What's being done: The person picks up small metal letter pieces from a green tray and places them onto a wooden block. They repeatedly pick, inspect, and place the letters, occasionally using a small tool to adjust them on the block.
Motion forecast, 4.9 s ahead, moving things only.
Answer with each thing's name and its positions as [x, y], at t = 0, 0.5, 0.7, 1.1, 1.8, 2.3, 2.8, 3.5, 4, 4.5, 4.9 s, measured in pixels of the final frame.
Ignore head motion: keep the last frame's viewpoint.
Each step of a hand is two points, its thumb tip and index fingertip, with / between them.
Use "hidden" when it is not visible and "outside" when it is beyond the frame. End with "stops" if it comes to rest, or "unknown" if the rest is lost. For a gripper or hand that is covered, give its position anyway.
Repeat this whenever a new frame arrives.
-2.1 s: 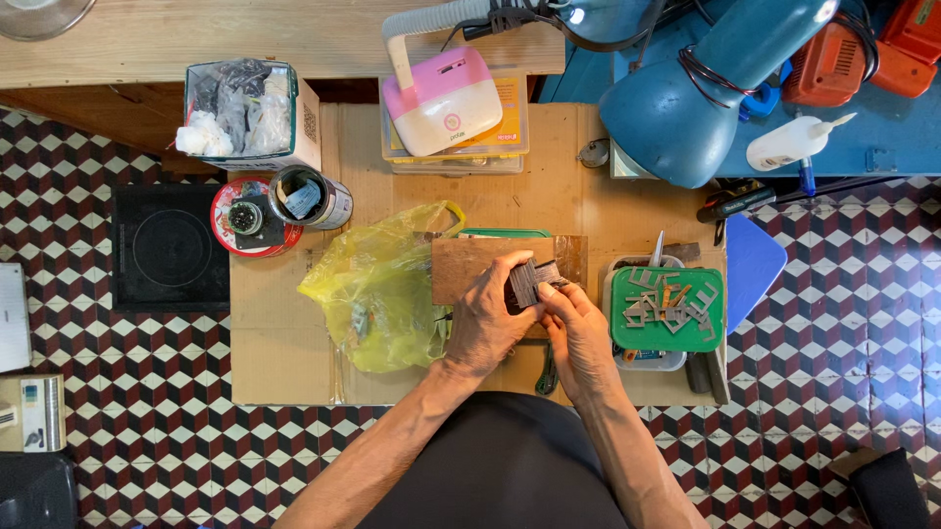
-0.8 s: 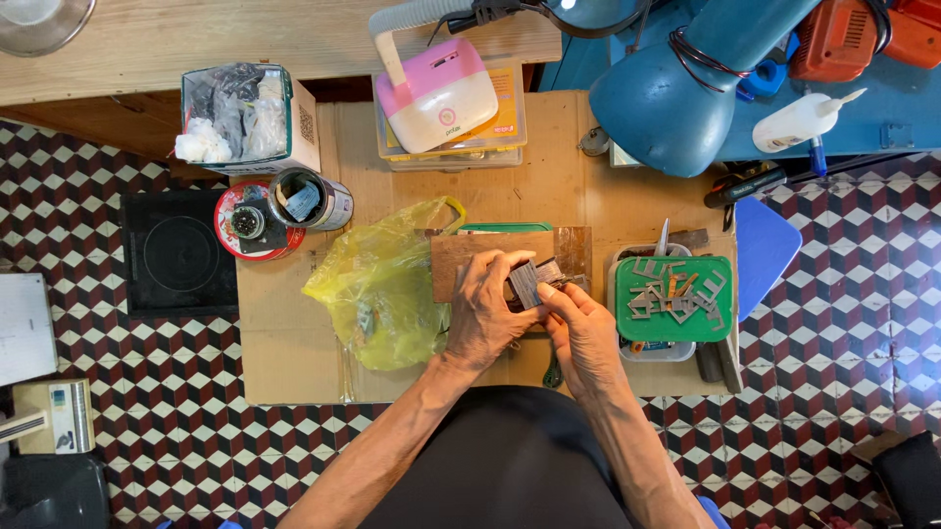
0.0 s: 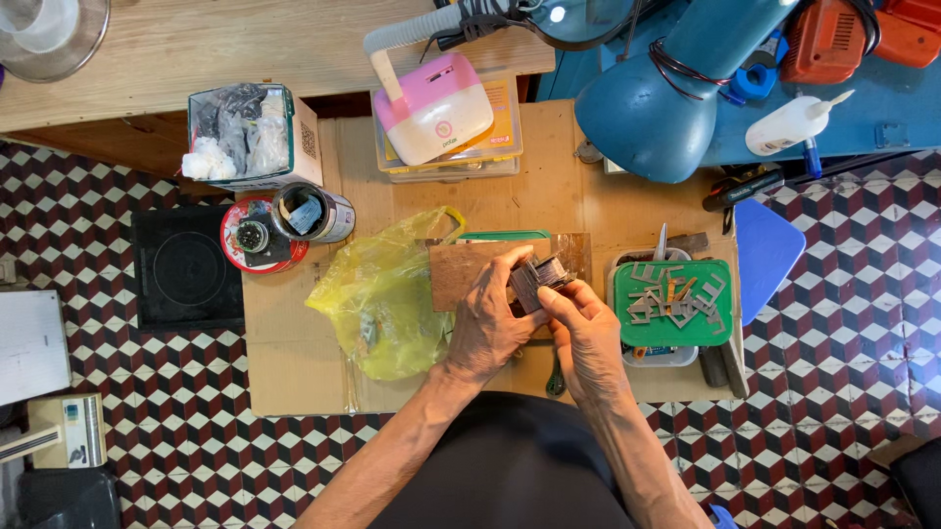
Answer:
small transformer with laminated core and wire leads: [537, 282] [532, 285] [533, 284] [534, 273] [589, 206] [525, 236] [478, 264] [469, 267] stops
thin E-shaped metal plate: hidden hidden hidden hidden hidden hidden [556, 294] [558, 300] [580, 288] [601, 229] [611, 220]
left hand: [554, 304]/[526, 251] [543, 302]/[525, 258] [543, 303]/[527, 262] [548, 292]/[536, 253] [598, 229]/[601, 185] [540, 255]/[528, 212] [493, 277]/[477, 240] [514, 348]/[505, 313] [569, 285]/[575, 256] [595, 217]/[601, 200] [605, 207]/[612, 186]
right hand: [551, 295]/[548, 282] [546, 294]/[543, 282] [548, 294]/[543, 279] [563, 278]/[550, 268] [621, 211]/[620, 182] [608, 286]/[605, 276] [561, 303]/[567, 295] [560, 312]/[562, 313] [581, 299]/[587, 291] [609, 237]/[615, 223] [619, 224]/[626, 206]

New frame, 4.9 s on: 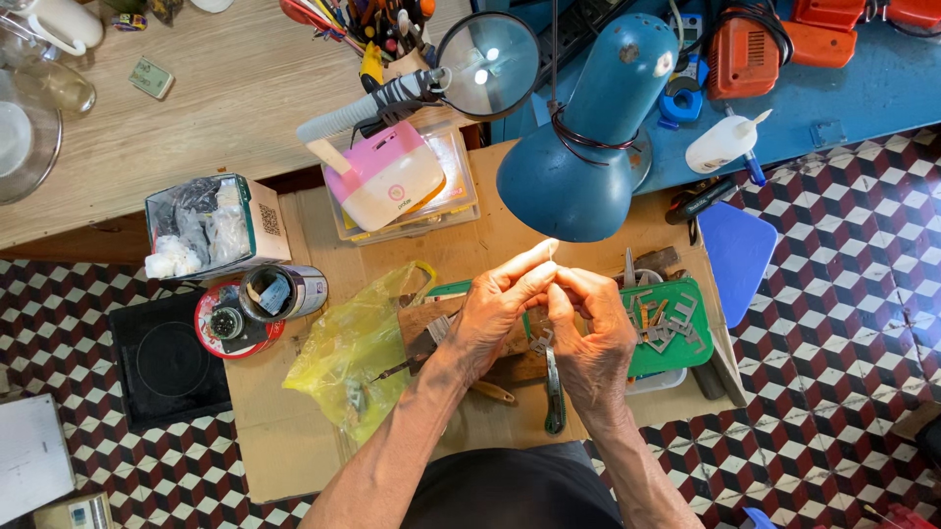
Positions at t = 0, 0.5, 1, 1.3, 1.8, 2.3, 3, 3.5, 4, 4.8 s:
green-handled knife: [554, 391] [554, 391] [540, 379] [553, 404] [584, 399] stops
thin E-shaped metal plate: [551, 281] [490, 334] [479, 408] [485, 413] [534, 402] [561, 402] [563, 401] [593, 350] [576, 348] [543, 286]
thin E-shaped metal plate: hidden hidden hidden hidden hidden hidden [688, 317] [685, 332] [659, 319] [546, 279]
left hand: [544, 269]/[552, 243] [487, 343]/[497, 321] [482, 402]/[482, 393] [484, 415]/[487, 398] [535, 413]/[532, 387] [564, 413]/[552, 389] [567, 409]/[554, 387] [597, 375]/[577, 338] [579, 364]/[567, 330] [539, 304]/[537, 262]
right hand: [554, 287]/[558, 270] [568, 391]/[564, 396] [534, 388]/[551, 382] [558, 397]/[576, 385] [713, 366]/[718, 358] [687, 345]/[697, 345] [680, 323]/[695, 306] [695, 347]/[702, 337] [669, 318]/[670, 316] [552, 292]/[552, 276]

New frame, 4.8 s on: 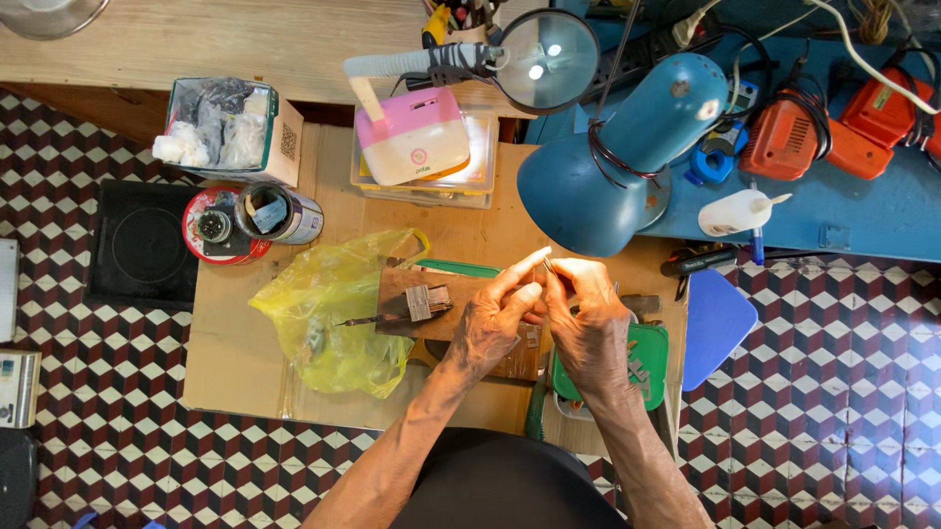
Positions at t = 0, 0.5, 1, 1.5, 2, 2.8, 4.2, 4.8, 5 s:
thin E-shaped metal plate: [543, 275] [539, 275] [531, 354] [528, 362] [528, 362] [514, 362] hidden hidden hidden
thin E-shaped metal plate: [548, 266] [545, 270] [651, 350] hidden hidden hidden hidden hidden hidden
thin E-shaped metal plate: hidden hidden hidden hidden hidden [585, 317] [625, 283] [612, 291] [582, 271]
left hand: [533, 290]/[544, 251] [534, 287]/[544, 254] [528, 369]/[532, 349] [526, 375]/[527, 355] [528, 375]/[527, 356] [512, 376]/[513, 356] [582, 319]/[588, 310] [600, 330]/[598, 304] [555, 287]/[553, 259]
right hand: [549, 281]/[555, 265] [557, 278]/[556, 261] [663, 352]/[659, 345] [579, 362]/[601, 357] [587, 365]/[599, 357] [587, 331]/[591, 314] [628, 295]/[632, 287] [620, 307]/[623, 296] [589, 287]/[595, 276]

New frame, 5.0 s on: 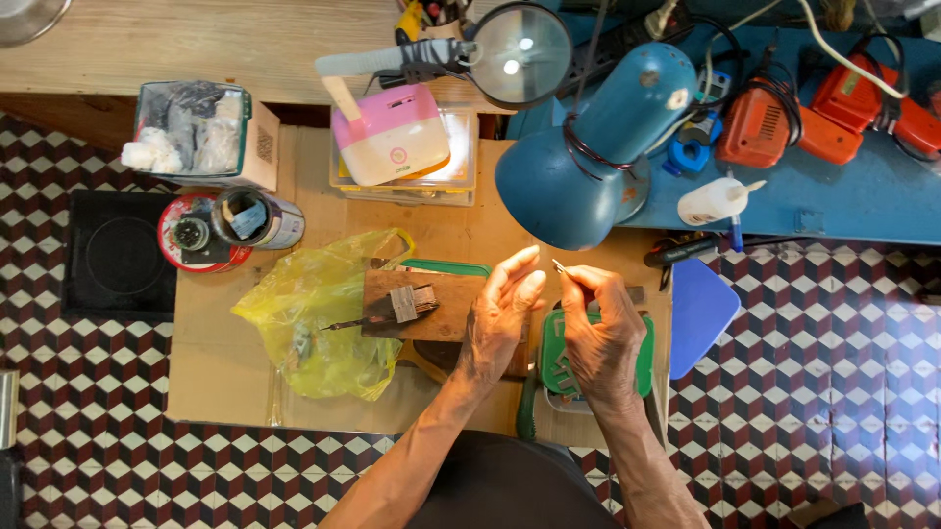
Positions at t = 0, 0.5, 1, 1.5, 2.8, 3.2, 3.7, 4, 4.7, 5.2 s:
thin E-shaped metal plate: [560, 267] [532, 250] [533, 255] [494, 324] [458, 280] [461, 278] [446, 291] [466, 294] [440, 295] [443, 295]
left hand: [535, 284]/[533, 256] [536, 271]/[531, 230] [541, 273]/[536, 230] [494, 360]/[472, 301] [419, 321]/[423, 284] [401, 327]/[377, 298] [444, 328]/[390, 294] [438, 312]/[385, 289] [433, 308]/[391, 280] [424, 315]/[415, 288]
right hand: [568, 283]/[573, 272] [538, 266]/[540, 252] [541, 278]/[543, 260] [504, 332]/[502, 319] [473, 288]/[471, 272] [471, 284]/[469, 282] [459, 296]/[457, 294] [479, 299]/[476, 298] [457, 300]/[454, 296] [460, 297]/[455, 294]

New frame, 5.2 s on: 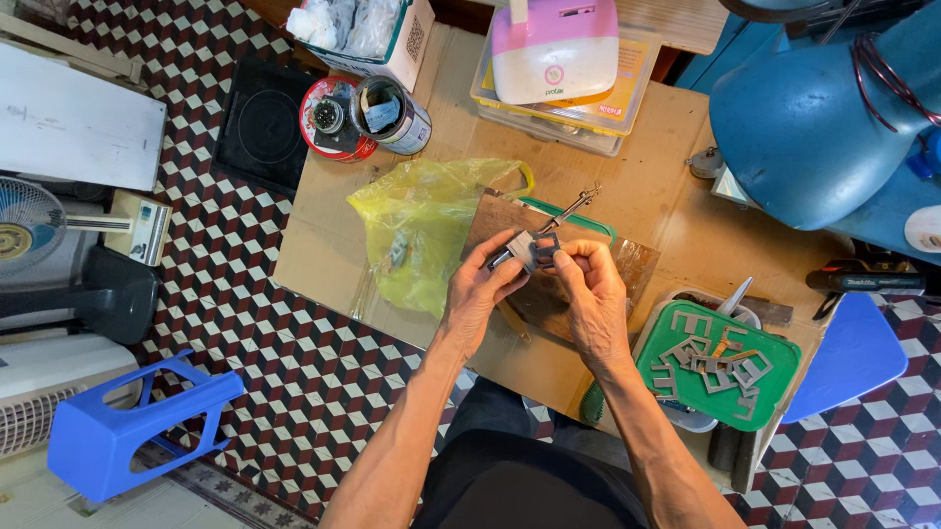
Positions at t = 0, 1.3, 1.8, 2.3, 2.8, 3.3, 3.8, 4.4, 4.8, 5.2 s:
thin E-shaped metal plate: [544, 248] [530, 261] hidden hidden hidden hidden hidden hidden hidden hidden
left hand: [516, 264]/[513, 234] [512, 265]/[514, 236] [512, 266]/[514, 238] [512, 267]/[514, 237] [510, 267]/[515, 239] [523, 273]/[505, 238] [536, 278]/[495, 236] [496, 272]/[480, 234] [494, 265]/[499, 236] [477, 285]/[488, 225]
right hand: [563, 257]/[557, 251] [536, 270]/[542, 262] [527, 273]/[536, 265] [528, 274]/[534, 267] [527, 286]/[523, 264] [558, 289]/[567, 267] [547, 278]/[546, 256] [550, 289]/[552, 274] [553, 277]/[557, 262] [587, 291]/[596, 263]

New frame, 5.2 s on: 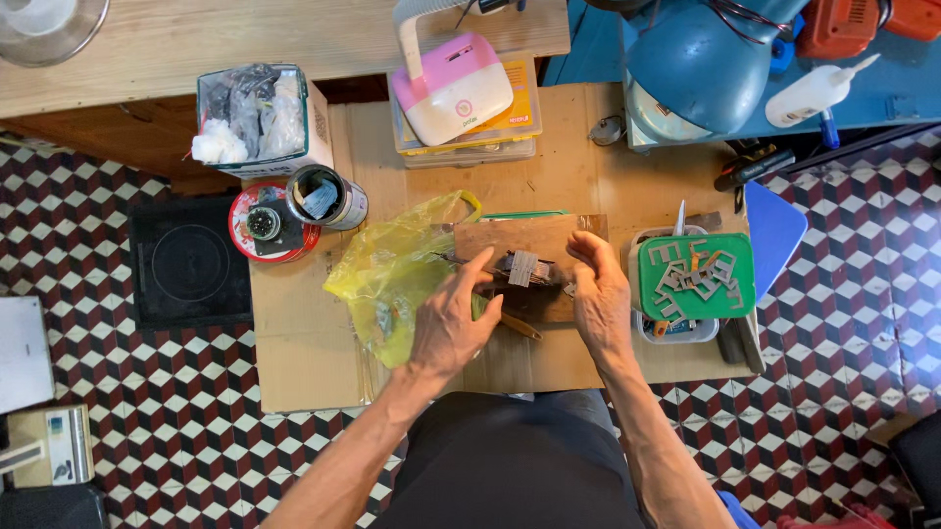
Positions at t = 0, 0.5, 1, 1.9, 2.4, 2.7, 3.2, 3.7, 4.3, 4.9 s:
small transformer with laminated core and wire leads: [523, 269] [532, 266] [544, 250] [554, 247] [529, 245] [524, 248] [526, 248] [521, 242] [524, 237] [529, 234]
left hand: [497, 302]/[483, 248] [522, 286]/[528, 247] [545, 274]/[538, 221] [566, 274]/[545, 223] [520, 280]/[493, 246] [519, 278]/[501, 238] [523, 277]/[520, 226] [513, 270]/[512, 224] [522, 265]/[512, 211] [503, 294]/[463, 221]
right hand: [582, 262]/[576, 237] [576, 312]/[571, 294] [598, 310]/[599, 305] [734, 290]/[739, 286] [546, 263]/[556, 231] [528, 273]/[543, 236] [526, 273]/[538, 238] [523, 268]/[530, 233] [596, 285]/[605, 269] [680, 283]/[681, 290]

